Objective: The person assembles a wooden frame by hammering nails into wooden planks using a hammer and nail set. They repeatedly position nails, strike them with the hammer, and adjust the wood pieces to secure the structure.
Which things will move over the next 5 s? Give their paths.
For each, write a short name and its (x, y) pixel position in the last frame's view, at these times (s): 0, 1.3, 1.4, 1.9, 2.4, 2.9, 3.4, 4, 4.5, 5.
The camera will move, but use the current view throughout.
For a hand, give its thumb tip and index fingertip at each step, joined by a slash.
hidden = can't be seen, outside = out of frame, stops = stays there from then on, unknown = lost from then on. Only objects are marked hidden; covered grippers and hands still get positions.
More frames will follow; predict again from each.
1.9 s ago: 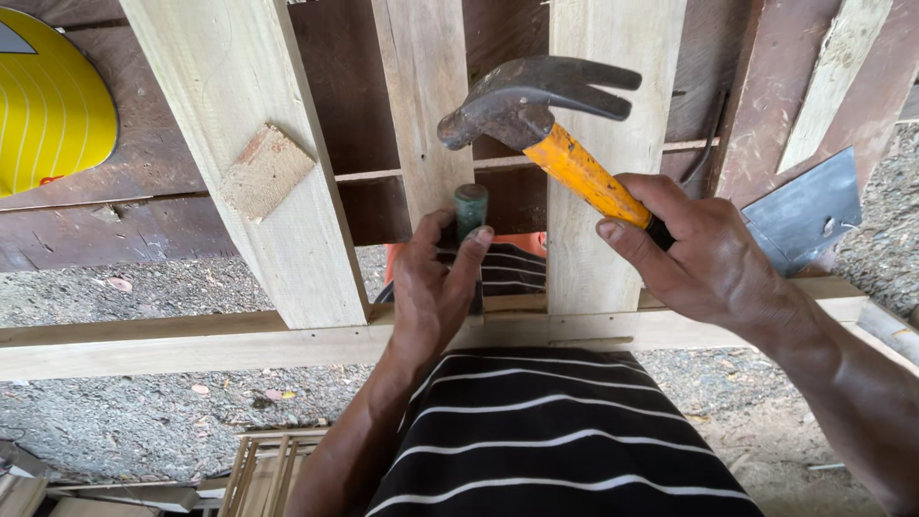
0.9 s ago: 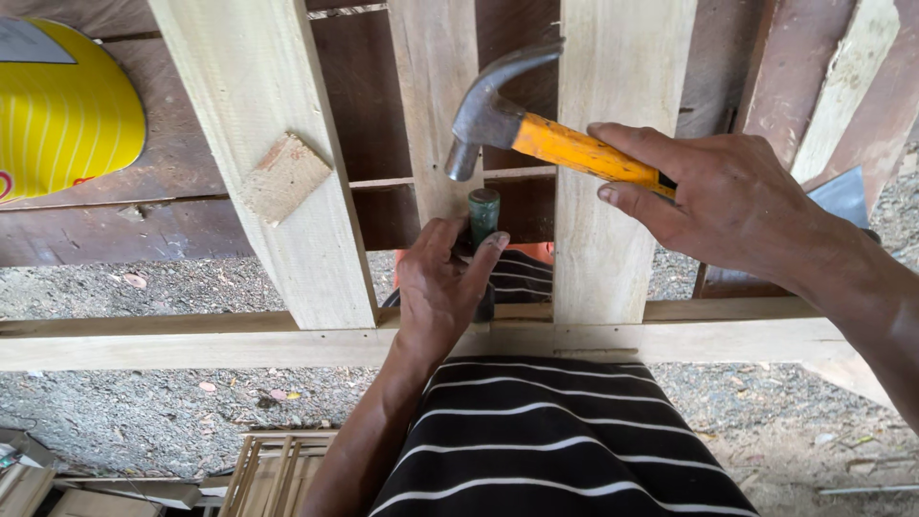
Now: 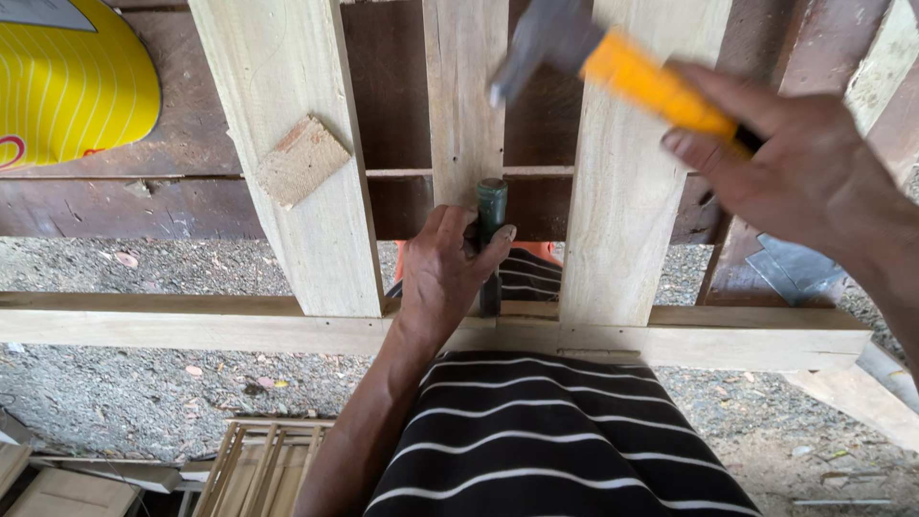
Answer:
claw hammer with orange and black handle: (646, 83) (652, 31) (633, 37) (573, 104) (557, 123) (575, 92) (520, 185) (553, 158) (686, 231) (676, 240)
green-handled chisel: (491, 234) (468, 231) (467, 230) (456, 227) (452, 234) (442, 237) (451, 246) (448, 236) (421, 339) (484, 274)
small thin wood shim: (474, 325) (474, 325) (474, 325) (474, 325) (474, 325) (474, 325) (474, 325) (474, 325) (474, 325) (647, 315)
left hand: (509, 232)/(477, 223) (483, 230)/(451, 221) (483, 231)/(451, 221) (465, 218)/(440, 214) (466, 236)/(441, 228) (455, 234)/(431, 229) (466, 246)/(441, 232) (457, 228)/(434, 209) (446, 346)/(440, 314) (502, 279)/(483, 248)
right hand: (686, 154)/(690, 87) (643, 105)/(657, 15) (634, 113)/(650, 27) (609, 159)/(607, 95) (588, 177)/(583, 108) (609, 152)/(605, 76) (540, 221)/(510, 168) (580, 209)/(567, 144) (656, 268)/(693, 248) (619, 292)/(636, 284)

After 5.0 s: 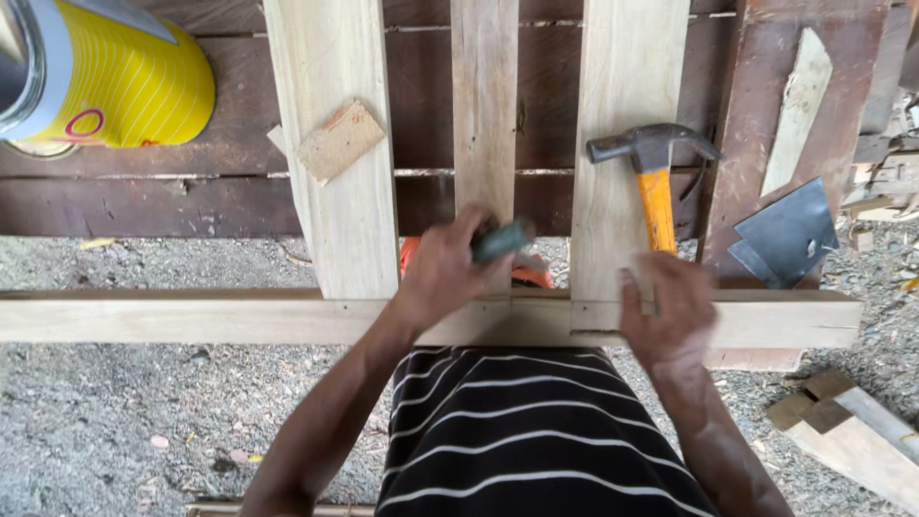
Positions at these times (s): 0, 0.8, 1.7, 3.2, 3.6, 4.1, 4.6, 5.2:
green-handled chisel: (495, 244) (399, 269) (289, 332) (460, 311) (356, 284) (455, 350) (300, 311) (309, 312)
left hand: (512, 250)/(495, 219) (426, 273)/(403, 258) (305, 305)/(281, 309) (459, 314)/(457, 293) (360, 293)/(377, 275) (422, 378)/(418, 348) (294, 321)/(293, 294) (315, 316)/(313, 296)
right hand: (618, 262)/(632, 247) (523, 281)/(530, 277) (460, 302)/(482, 306) (658, 292)/(671, 287) (676, 303)/(681, 301) (469, 338)/(478, 304) (498, 393)/(504, 386) (478, 406)/(478, 401)

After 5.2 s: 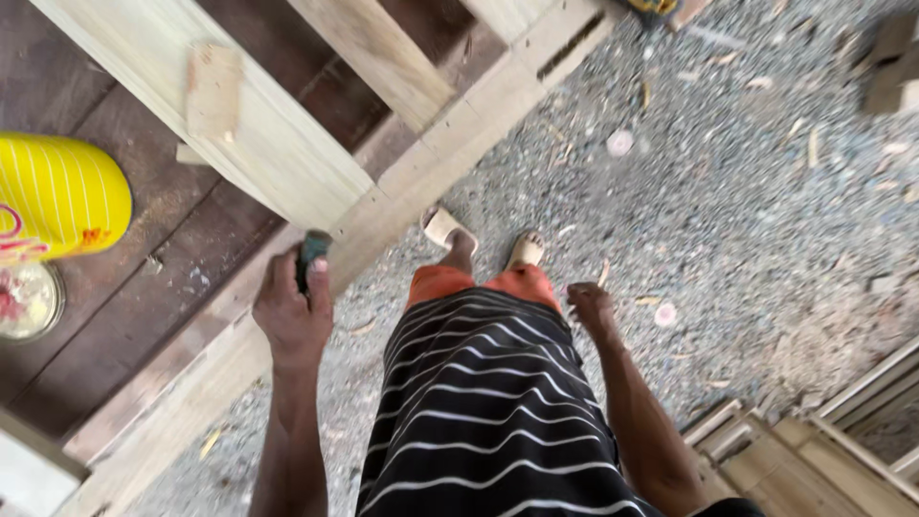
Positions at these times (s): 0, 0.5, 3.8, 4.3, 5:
green-handled chisel: (312, 258) (294, 257) (494, 401) stops
flat pale wood scrap: (363, 228) (363, 228) (363, 228) (371, 218) (450, 268)
left hand: (318, 257)/(304, 244) (314, 254)/(297, 254) (386, 305)/(374, 302) (391, 224)/(382, 217) (460, 280)/(459, 276)
right hand: (567, 282)/(566, 282) (625, 322)/(624, 320) (482, 396)/(488, 402) unknown

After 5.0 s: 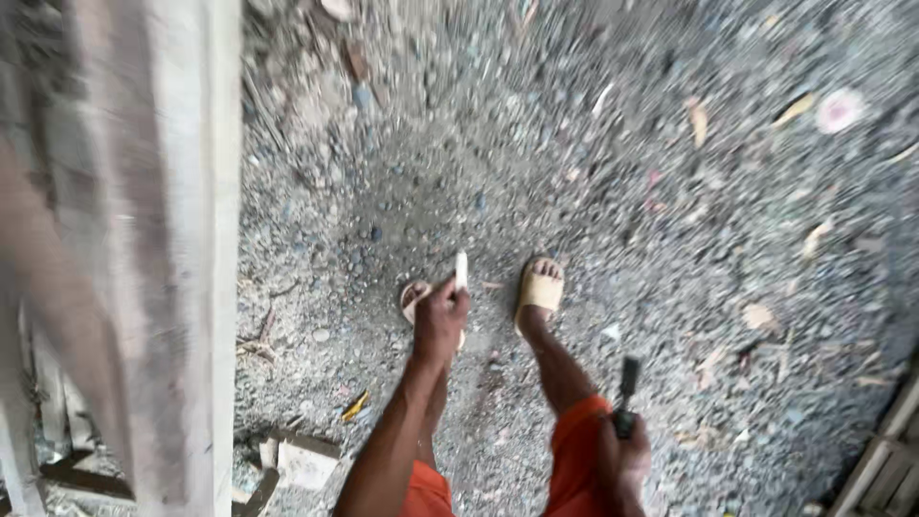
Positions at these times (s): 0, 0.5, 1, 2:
green-handled chisel: (625, 406) (685, 438) (835, 497) outside
flat pale wood scrap: (461, 273) outside (547, 343) outside
left hand: (462, 293)/(461, 286) outside/(653, 502) (558, 290)/(570, 294) outside
right hand: (610, 412)/(615, 417) (657, 462)/(663, 463) (776, 500)/(785, 503) outside

